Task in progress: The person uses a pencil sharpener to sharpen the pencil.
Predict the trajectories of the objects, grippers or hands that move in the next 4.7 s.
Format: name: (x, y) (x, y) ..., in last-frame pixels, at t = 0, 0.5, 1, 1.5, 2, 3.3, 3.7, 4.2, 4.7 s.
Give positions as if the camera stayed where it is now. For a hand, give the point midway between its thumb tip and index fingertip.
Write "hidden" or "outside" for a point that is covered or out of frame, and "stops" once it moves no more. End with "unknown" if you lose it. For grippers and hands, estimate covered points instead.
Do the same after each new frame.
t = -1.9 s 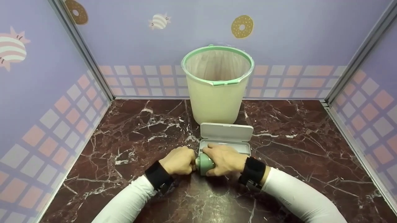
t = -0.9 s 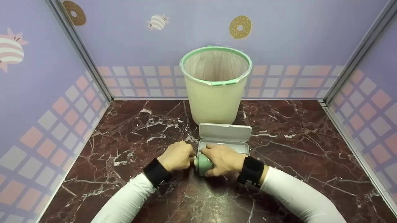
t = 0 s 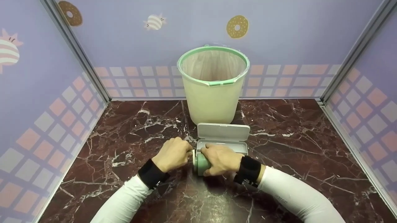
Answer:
left hand: (186, 153) (183, 156) (185, 160) (184, 166) (185, 169) (185, 171) (184, 166) (184, 161) (185, 153)

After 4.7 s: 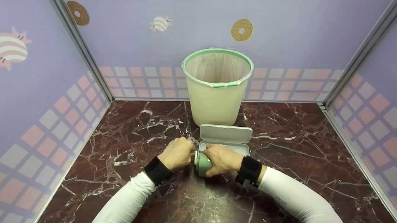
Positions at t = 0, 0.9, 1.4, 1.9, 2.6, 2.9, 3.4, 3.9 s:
left hand: (187, 153) (183, 157) (184, 162) (185, 168) (187, 172) (188, 173) (187, 173) (187, 164)

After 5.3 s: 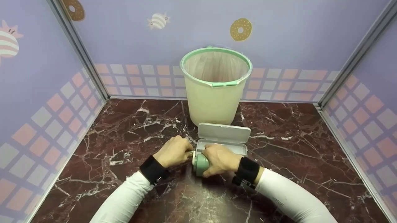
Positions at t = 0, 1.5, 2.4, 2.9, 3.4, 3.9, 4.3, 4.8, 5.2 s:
left hand: (187, 152) (184, 160) (185, 170) (185, 168) (183, 161) (185, 156) (186, 152) (185, 153) (183, 157)

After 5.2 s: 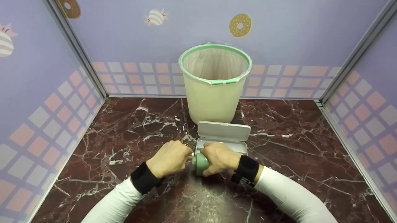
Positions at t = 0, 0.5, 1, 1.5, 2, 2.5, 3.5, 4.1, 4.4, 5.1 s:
left hand: (182, 156) (184, 159) (182, 161) (185, 172) (186, 172) (186, 162) (185, 150) (185, 154) (184, 157) (180, 165)

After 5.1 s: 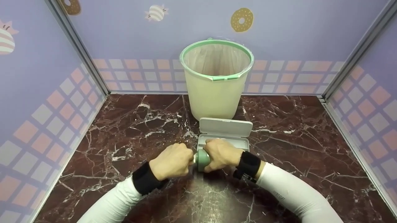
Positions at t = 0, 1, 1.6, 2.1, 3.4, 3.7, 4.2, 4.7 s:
left hand: (182, 161) (188, 166) (187, 161) (186, 161) (182, 150) (182, 155) (187, 168) (189, 171)

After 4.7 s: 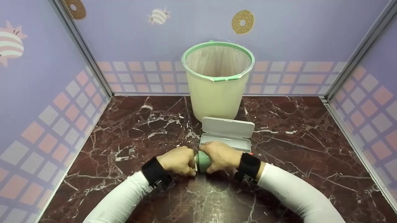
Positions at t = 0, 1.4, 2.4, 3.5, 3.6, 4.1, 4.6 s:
left hand: (191, 171) (188, 153) (187, 151) (186, 162) (187, 164) (188, 167) (188, 167)

